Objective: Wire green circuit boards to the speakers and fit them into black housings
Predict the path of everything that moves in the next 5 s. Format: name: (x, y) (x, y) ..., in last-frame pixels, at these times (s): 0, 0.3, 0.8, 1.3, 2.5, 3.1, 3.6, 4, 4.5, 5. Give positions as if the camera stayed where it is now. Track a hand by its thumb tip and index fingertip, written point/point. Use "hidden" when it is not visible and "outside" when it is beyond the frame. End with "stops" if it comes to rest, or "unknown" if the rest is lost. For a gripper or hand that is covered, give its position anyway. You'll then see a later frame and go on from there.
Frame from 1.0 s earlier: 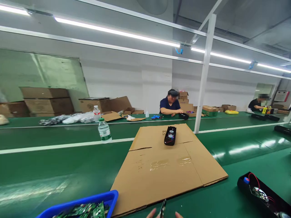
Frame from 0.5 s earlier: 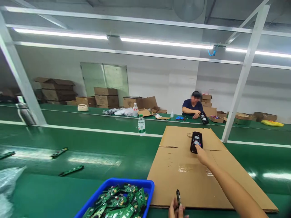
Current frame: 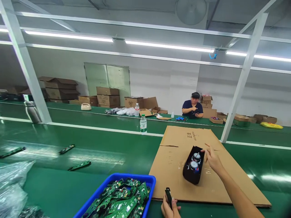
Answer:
black speaker housing: (194, 165) (195, 172) outside outside stops
green circuit board: (169, 197) (166, 194) outside outside outside outside outside outside outside outside
left hand: (170, 197)/(166, 192) (168, 196)/(167, 192) outside/(167, 214) outside outside outside outside outside unknown
right hand: (201, 155)/(198, 151) (204, 174)/(202, 171) outside outside outside outside outside outside outside outside

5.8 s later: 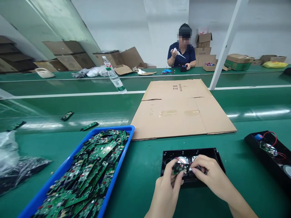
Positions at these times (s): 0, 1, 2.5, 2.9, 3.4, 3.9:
left hand: (182, 172)/(180, 161) (183, 169)/(187, 163) (181, 171)/(182, 163) (183, 170)/(185, 164) (182, 170)/(187, 165) (181, 171)/(188, 169)
right hand: (192, 168)/(189, 174) (189, 170)/(184, 166) (192, 163)/(188, 167) (191, 166)/(189, 172) (191, 166)/(188, 169) (190, 167)/(185, 167)

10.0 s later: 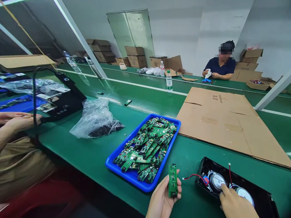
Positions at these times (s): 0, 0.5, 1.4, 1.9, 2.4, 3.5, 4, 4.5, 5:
green circuit board: (173, 180) (171, 179) (179, 186) (182, 181) (186, 180) (196, 187) (204, 188) (211, 190) (217, 191)
left hand: (171, 174)/(177, 172) (174, 180)/(173, 175) (184, 189)/(181, 186) (184, 175)/(178, 184) (190, 185)/(186, 170) (203, 200)/(197, 176) unknown
right hand: (229, 196)/(222, 197) (194, 174)/(187, 175) (189, 175)/(183, 177) (190, 178)/(187, 180) (193, 181)/(190, 182) (203, 190)/(198, 189) (225, 183)/(218, 176) (230, 188)/(223, 189) (228, 192)/(223, 197)

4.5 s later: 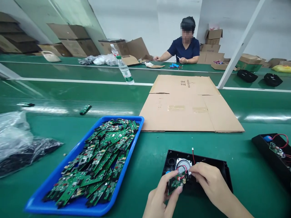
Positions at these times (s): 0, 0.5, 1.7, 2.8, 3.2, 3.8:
green circuit board: (175, 181) (183, 178) (182, 179) (183, 175) (185, 176) (186, 179)
right hand: (194, 171)/(188, 174) (191, 176)/(189, 181) (187, 180)/(188, 154) (193, 178)/(190, 183) (194, 177)/(189, 181) (194, 174)/(188, 171)

